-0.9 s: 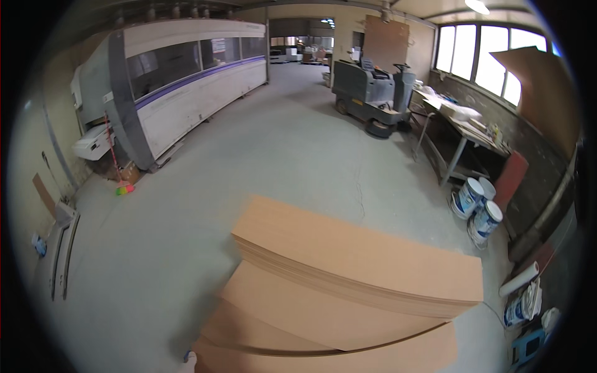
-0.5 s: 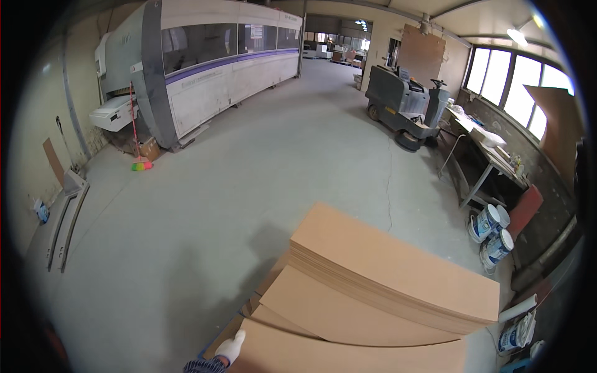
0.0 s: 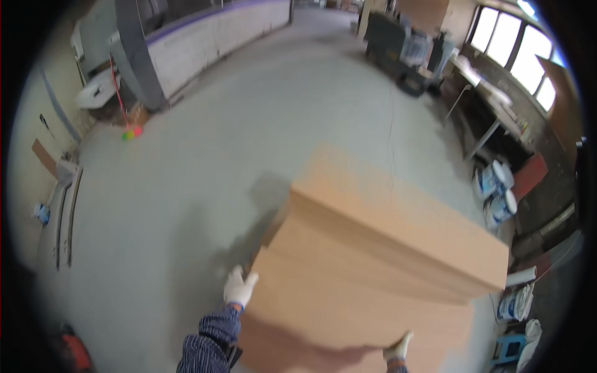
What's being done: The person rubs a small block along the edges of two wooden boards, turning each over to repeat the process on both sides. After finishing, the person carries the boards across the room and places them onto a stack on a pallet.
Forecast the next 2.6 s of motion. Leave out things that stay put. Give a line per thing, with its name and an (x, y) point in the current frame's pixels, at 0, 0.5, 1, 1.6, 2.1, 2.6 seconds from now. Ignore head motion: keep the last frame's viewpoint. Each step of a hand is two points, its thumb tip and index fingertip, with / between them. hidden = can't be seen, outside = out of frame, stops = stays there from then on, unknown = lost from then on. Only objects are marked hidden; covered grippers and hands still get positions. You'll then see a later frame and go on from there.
pair of long tan wooden boards: (350, 310) (343, 314) (348, 293) (403, 290) (408, 281) (408, 281)
left hand: (255, 276)/(240, 271) (273, 305)/(279, 310) (283, 277)/(279, 285) (304, 276)/(301, 288) (292, 326)/(280, 329) (352, 342)/(342, 332)
right hand: (411, 332)/(400, 324) (440, 337)/(426, 337) (439, 328)/(426, 327) (417, 331)/(410, 343) outside outside

